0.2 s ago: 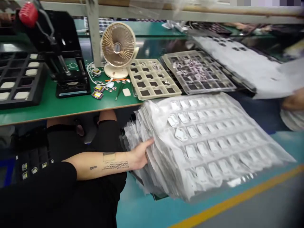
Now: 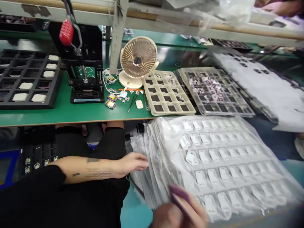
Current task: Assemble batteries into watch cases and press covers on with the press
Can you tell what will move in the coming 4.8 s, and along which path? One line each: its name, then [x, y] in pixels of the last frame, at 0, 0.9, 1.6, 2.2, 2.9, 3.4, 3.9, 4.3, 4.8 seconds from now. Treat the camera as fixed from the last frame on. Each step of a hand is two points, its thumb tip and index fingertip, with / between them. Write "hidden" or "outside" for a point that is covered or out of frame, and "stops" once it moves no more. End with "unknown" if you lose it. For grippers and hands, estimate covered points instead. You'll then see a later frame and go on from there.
purple watch case with battery: [110, 104] [107, 100] [93, 98] [101, 98] [101, 106] [99, 101] [98, 97] [101, 103] [97, 113]
purple watch back cover: hidden [124, 107] [97, 102] [106, 103] [102, 109] [101, 104] [99, 99] [101, 104] [97, 114]
purple watch back cover: hidden [119, 97] hidden hidden hidden [120, 105] stops
left hand: [154, 165]/[149, 163] [109, 99]/[111, 92] [92, 95]/[96, 90] [97, 96]/[101, 91] [95, 101]/[97, 99] [92, 86]/[95, 93] [97, 83]/[99, 90] [100, 92]/[102, 96] [96, 109]/[99, 103]
right hand: [172, 207]/[178, 200] [123, 103]/[122, 93] [100, 97]/[97, 89] [103, 94]/[101, 91] [107, 97]/[107, 94] [124, 100]/[123, 101] [103, 87]/[103, 93] [101, 91]/[105, 93] [118, 103]/[120, 94]

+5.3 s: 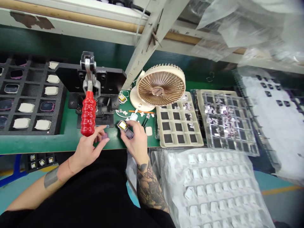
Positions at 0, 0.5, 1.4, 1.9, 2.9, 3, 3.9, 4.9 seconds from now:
purple watch case with battery: [123, 125] [103, 131] [108, 129] [110, 133] [89, 127] [91, 129] [101, 134] [79, 128]
purple watch back cover: [129, 134] [124, 133] [113, 130] [113, 132] [89, 127] [92, 129] [102, 134] [81, 128]
left hand: [106, 139]/[108, 126] [106, 131]/[103, 127] [107, 135]/[110, 122] [107, 132]/[110, 126] [96, 127]/[93, 127] [99, 130]/[97, 126] [105, 135]/[107, 131] [81, 132]/[86, 124]
right hand: [123, 130]/[125, 123] [131, 135]/[127, 129] [116, 136]/[115, 128] [115, 135]/[114, 127] [131, 125]/[129, 120] [132, 124]/[128, 120] [125, 130]/[124, 126] [92, 140]/[96, 119]

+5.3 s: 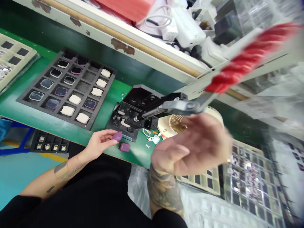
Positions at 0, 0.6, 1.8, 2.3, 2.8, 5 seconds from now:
press lever with red handle: [252, 58] [196, 67] [214, 66] [164, 131] [152, 133] [152, 133]
purple watch case with battery: [124, 147] [124, 147] [124, 147] [126, 147] [113, 135] hidden
purple watch case with battery: [117, 136] [120, 128] [124, 124] [124, 124] [124, 124] [114, 139]
purple watch back cover: [124, 147] [124, 147] [124, 147] [126, 147] [113, 135] hidden
purple watch back cover: [117, 136] [120, 128] [124, 124] [124, 124] [124, 124] [114, 139]
white watch case: hidden [127, 128] [86, 88] [83, 86] stops
left hand: [118, 142]/[118, 134] [116, 132]/[121, 125] [82, 84]/[84, 82] [123, 151]/[125, 147] [112, 141]/[114, 131] [115, 138]/[116, 140]
right hand: [179, 150]/[204, 125] [130, 132]/[127, 123] [258, 35]/[216, 25] [152, 155]/[140, 134] unknown

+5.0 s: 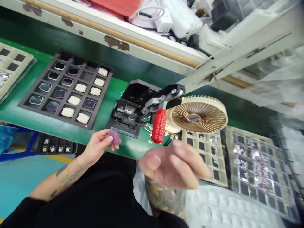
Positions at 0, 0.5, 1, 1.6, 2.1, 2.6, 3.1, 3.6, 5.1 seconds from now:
purple watch case with battery: [114, 136] [139, 147] [143, 145] [142, 143] [138, 141] [137, 144] [144, 140] [139, 144] [147, 154]
purple watch back cover: [114, 136] [139, 147] [143, 144] [142, 142] [138, 141] [137, 144] [144, 140] [139, 144] [147, 154]
left hand: [116, 136]/[117, 138] [136, 143]/[135, 145] [140, 147]/[139, 143] [139, 145]/[137, 140] [135, 143]/[135, 132] [140, 147]/[137, 144] [150, 143]/[144, 146] [148, 143]/[141, 147] [151, 156]/[144, 155]
right hand: [143, 146]/[147, 143] [140, 147]/[137, 145] [143, 148]/[139, 147] [147, 146]/[142, 145] [185, 166]/[179, 166] [151, 150]/[147, 151] [150, 148]/[152, 140] [147, 148]/[144, 143] [156, 158]/[151, 157]

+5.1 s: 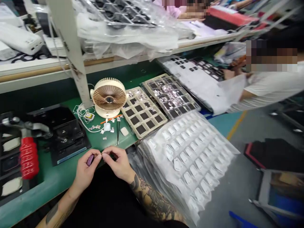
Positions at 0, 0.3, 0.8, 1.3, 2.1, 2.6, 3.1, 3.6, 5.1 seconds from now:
purple watch case with battery: [90, 160] [79, 165] [80, 157] [87, 157] [80, 155] [81, 158] [81, 164] [41, 178] outside
purple watch case with battery: [11, 162] [11, 162] [11, 162] [11, 162] [11, 162] [11, 162] [11, 162] [11, 162] [4, 171]
purple watch back cover: [90, 160] [79, 165] [80, 157] [87, 157] [80, 154] [81, 157] [82, 163] [42, 178] hidden
black tweezers: [118, 131] [118, 131] [118, 131] [118, 131] [118, 131] [118, 131] [118, 131] [118, 131] [116, 139]
left hand: [100, 154]/[99, 157] [79, 161]/[86, 155] [77, 155]/[83, 144] [87, 154]/[87, 150] [82, 156]/[80, 149] [81, 159]/[84, 149] [82, 165]/[85, 154] [43, 177]/[51, 164] [7, 172]/[16, 165]
right hand: [102, 154]/[102, 154] [116, 132]/[113, 131] [118, 134]/[117, 129] [109, 139]/[105, 135] [87, 153]/[89, 152] [86, 157]/[88, 150] [81, 164]/[87, 162] [85, 157]/[90, 155] [113, 147]/[113, 140]

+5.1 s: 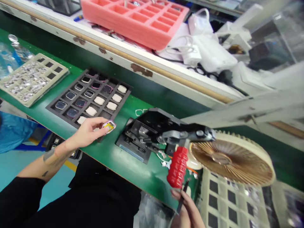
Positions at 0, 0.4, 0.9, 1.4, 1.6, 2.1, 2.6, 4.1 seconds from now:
purple watch case with battery: [109, 126] [140, 171] [148, 177] [147, 175] [146, 171] [145, 168] [143, 171] [148, 183]
black tweezers: [183, 196] [171, 191] [175, 208] [172, 196] [180, 212] outside [230, 215] [183, 193]
white ring-shaped adhesive liner: hidden hidden [146, 174] [146, 172] [145, 169] [181, 215] hidden hidden
left hand: [110, 128]/[112, 127] [142, 172]/[144, 161] [148, 182]/[150, 168] [149, 180]/[149, 166] [150, 174]/[147, 161] [146, 166]/[143, 158] [143, 172]/[143, 167] [148, 185]/[147, 184]
right hand: [175, 201]/[179, 193] [162, 184]/[163, 181] [158, 192]/[164, 192] [161, 192]/[161, 189] [166, 200]/[170, 198] outside [215, 195]/[217, 188] [154, 187]/[153, 176]

